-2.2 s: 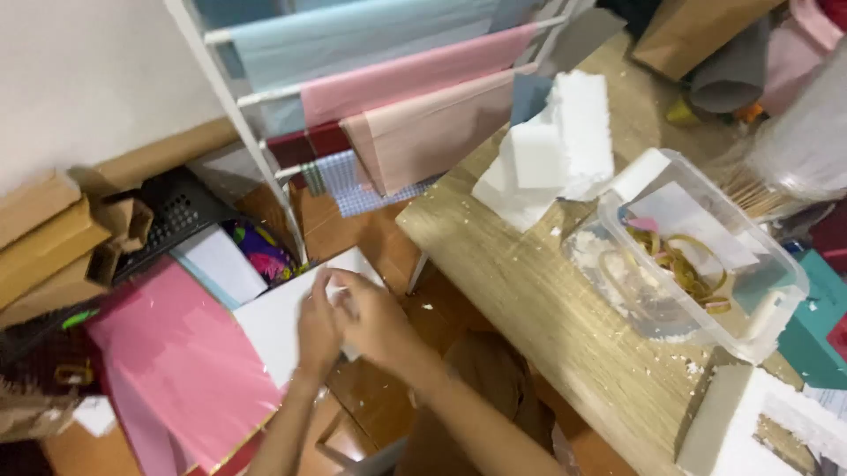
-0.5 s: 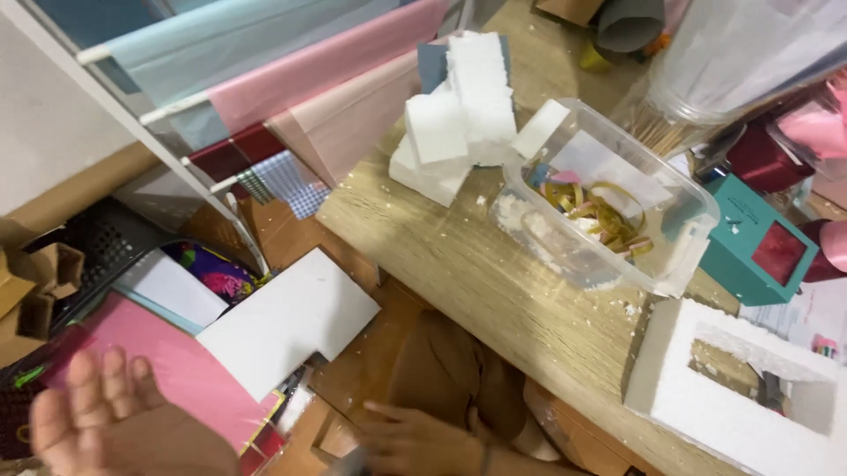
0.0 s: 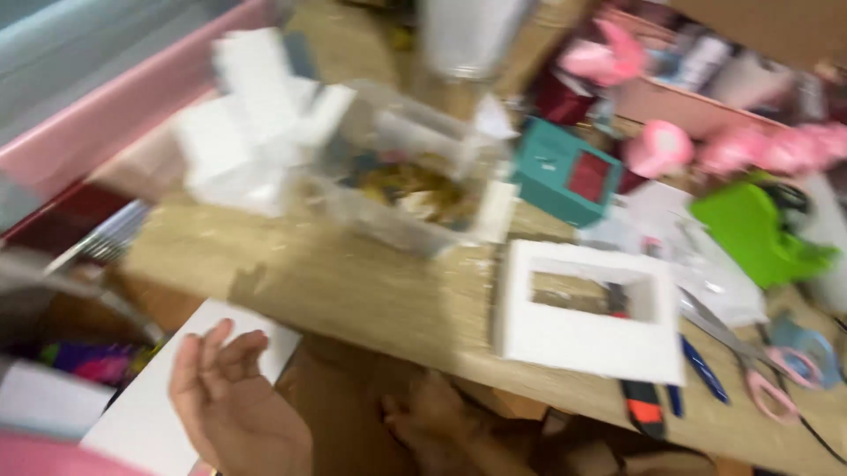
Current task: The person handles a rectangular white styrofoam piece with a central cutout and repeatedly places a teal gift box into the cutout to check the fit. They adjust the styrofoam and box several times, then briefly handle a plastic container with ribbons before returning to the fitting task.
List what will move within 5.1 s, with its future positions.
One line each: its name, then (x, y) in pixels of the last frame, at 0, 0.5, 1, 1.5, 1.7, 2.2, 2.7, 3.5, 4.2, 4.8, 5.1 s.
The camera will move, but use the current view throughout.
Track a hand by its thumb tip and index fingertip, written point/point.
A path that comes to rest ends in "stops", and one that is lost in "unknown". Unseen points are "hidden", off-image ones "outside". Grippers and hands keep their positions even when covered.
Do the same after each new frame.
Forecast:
white styrofoam block with cutout: (589, 311) (589, 311) (589, 311) (656, 318) (687, 322) (729, 347) (633, 307) (614, 332) (593, 321) stops
teal gift box: (565, 173) (565, 173) (565, 173) (565, 173) (565, 173) (565, 173) (565, 173) (565, 173) (565, 173) (555, 180) (548, 193)
left hand: (220, 389)/(192, 344) (500, 320)/(484, 289) (485, 325)/(480, 322) (540, 339)/(547, 311) (552, 348)/(567, 315) (533, 365)/(556, 299) (492, 350)/(495, 283) (457, 339)/(477, 311) (449, 330)/(451, 301) (339, 326)/(361, 321) (337, 314)/(358, 307)
right hand: (386, 410)/(375, 395) (743, 447)/(678, 463) (729, 372)/(662, 344) (803, 401)/(734, 341) (838, 417)/(756, 344) outside/(800, 341) (727, 386)/(672, 329) (709, 383)/(662, 337) (651, 353)/(641, 324) (562, 202)/(593, 152) (545, 235)/(602, 181)

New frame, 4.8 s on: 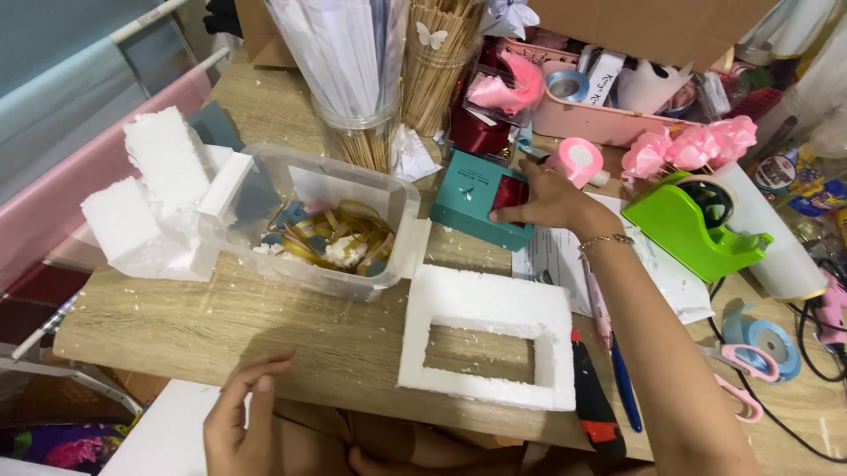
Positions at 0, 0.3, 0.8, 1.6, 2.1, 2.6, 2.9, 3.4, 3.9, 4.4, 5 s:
teal gift box: (483, 200) (476, 213) (536, 180) (640, 341) (600, 311) (563, 340) (531, 339) (501, 344) (505, 339) (505, 342) (492, 347)
left hand: (266, 377)/(291, 369) (264, 365)/(289, 355) (339, 359)/(361, 335) (549, 421)/(519, 332) (528, 383)/(506, 323) (483, 371)/(477, 296) (441, 370)/(429, 285) (450, 393)/(406, 311) (448, 386)/(425, 320) stops
right hand: (489, 220)/(517, 169) (483, 254)/(524, 195) (541, 215)/(589, 178) (724, 387)/(611, 315) (531, 421)/(528, 339) (594, 378)/(598, 274) (545, 377)/(546, 299) (520, 380)/(521, 308) (520, 378)/(527, 309) (519, 380)/(524, 313) (507, 381)/(509, 320)

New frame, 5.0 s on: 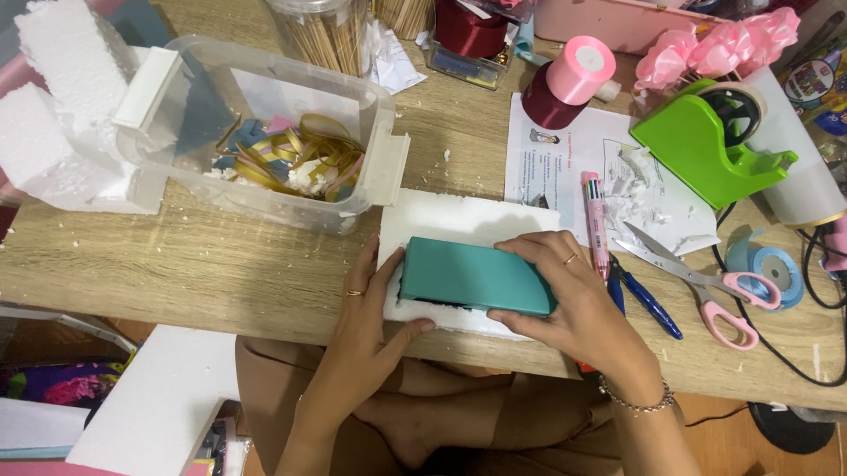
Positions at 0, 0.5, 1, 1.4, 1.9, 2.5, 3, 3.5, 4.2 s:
teal gift box: (476, 278) (484, 275) (482, 277) (480, 277) (481, 278) (484, 278) (483, 267) (479, 264) (487, 264)
left hand: (429, 319)/(402, 250) (432, 339)/(386, 245) (429, 328)/(368, 244) (427, 328)/(372, 247) (427, 326)/(375, 248) (429, 326)/(376, 247) (423, 309)/(375, 249) (516, 342)/(522, 340) (515, 340)/(530, 334)
right hand: (492, 313)/(497, 248) (568, 323)/(564, 224) (538, 351)/(579, 289) (517, 343)/(561, 293) (519, 340)/(564, 296) (522, 341)/(569, 297) (510, 344)/(561, 312) (514, 346)/(548, 325) (541, 317)/(560, 255)

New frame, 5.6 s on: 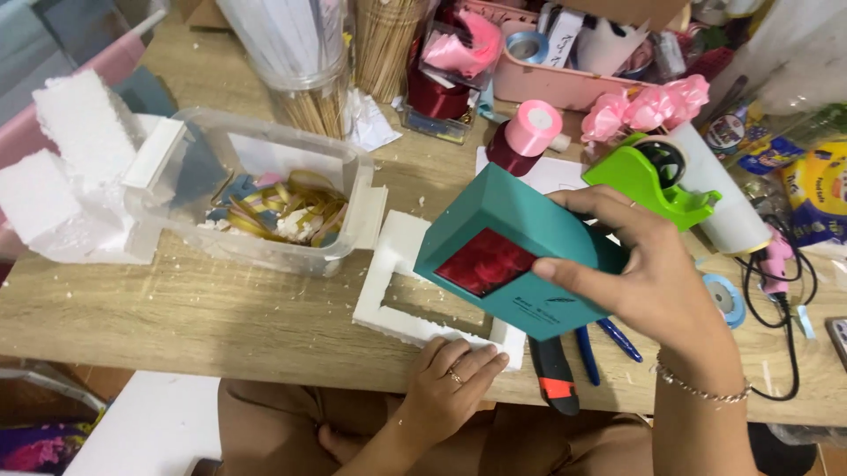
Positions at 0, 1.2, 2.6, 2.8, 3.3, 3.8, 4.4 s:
teal gift box: (516, 254) (701, 278) (802, 380) (783, 377) (816, 379) (761, 362) (761, 362)
left hand: (497, 359)/(503, 358) (586, 415)/(585, 345) (576, 348)/(583, 329) (530, 322)/(534, 323) (281, 307)/(266, 287) (253, 244)/(175, 250) (248, 280)/(214, 245)
right hand: (538, 266)/(547, 204) (690, 341)/(761, 304) outside/(839, 400) outside/(812, 396) (773, 317)/(792, 292) (495, 244)/(484, 226) (349, 174)/(346, 182)

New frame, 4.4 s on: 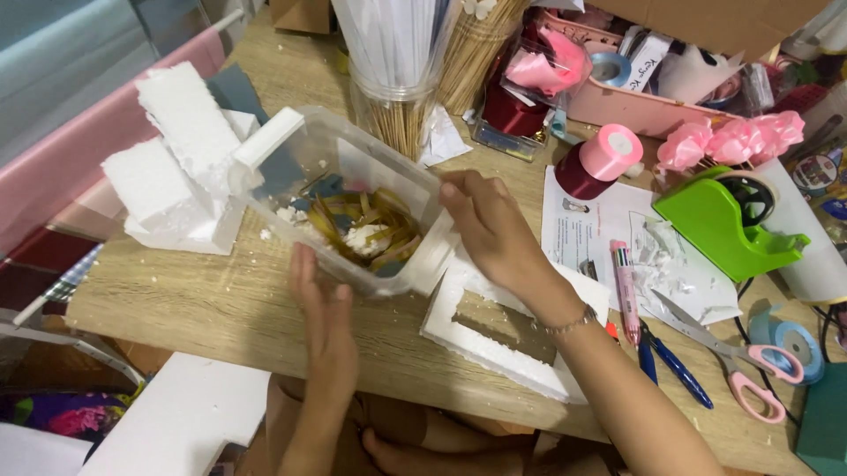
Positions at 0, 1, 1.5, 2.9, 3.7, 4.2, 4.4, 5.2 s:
white styrofoam block with cutout: (510, 324) (510, 324) (576, 324) (620, 370) (583, 358) (575, 343) (562, 316) (558, 321)
clear plastic container with ribbons: (347, 201) (331, 221) stops
left hand: (339, 286)/(300, 246) (425, 369)/(405, 319) (460, 372)/(431, 311) (455, 433)/(410, 369) (458, 408)/(424, 349) (472, 388)/(431, 324) (473, 377)/(425, 306) (602, 366)/(641, 348)
right hand: (447, 189)/(433, 195) (639, 417)/(632, 378) (703, 404)/(719, 358) (764, 440)/(821, 373) (711, 399)/(741, 342) (690, 380)/(708, 329) (660, 375)/(675, 334) (653, 384)/(678, 326)

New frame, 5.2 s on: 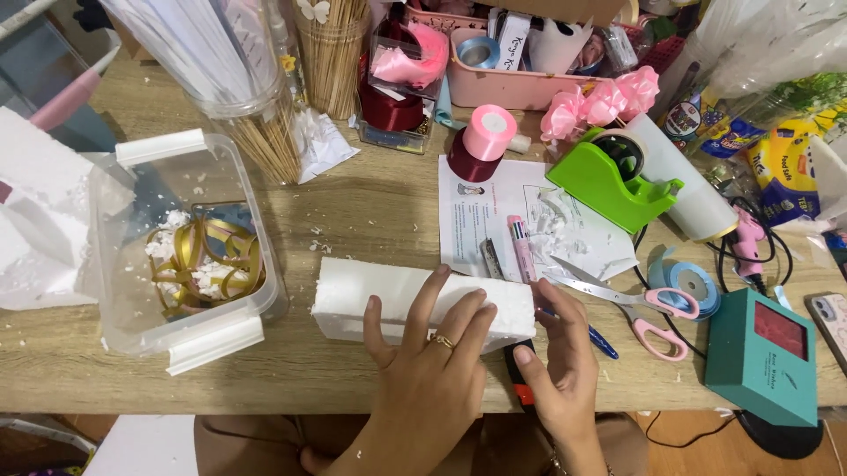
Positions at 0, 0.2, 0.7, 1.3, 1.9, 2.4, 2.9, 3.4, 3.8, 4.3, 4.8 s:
white styrofoam block with cutout: (423, 304) (424, 302) (423, 301) (419, 316) (421, 323) (420, 322) (422, 349) (414, 333) (413, 325) (400, 313) (395, 315)
left hand: (462, 340)/(491, 315) (482, 320)/(494, 312) (493, 321)/(487, 309) (475, 326)/(509, 311) (467, 330)/(511, 316) (482, 334)/(514, 321) (490, 372)/(530, 338) (492, 386)/(511, 360) (481, 396)/(496, 380) (460, 384)/(476, 370) (453, 400)/(465, 373)
right hand: (521, 346)/(542, 286) (516, 337)/(532, 286) (520, 334)/(532, 294) (518, 349)/(525, 307) (533, 377)/(560, 332) (526, 367)/(527, 339) (519, 392)/(532, 327) (513, 392)/(519, 344) (493, 401)/(504, 375) (480, 409)/(482, 378) (461, 331)/(468, 299)

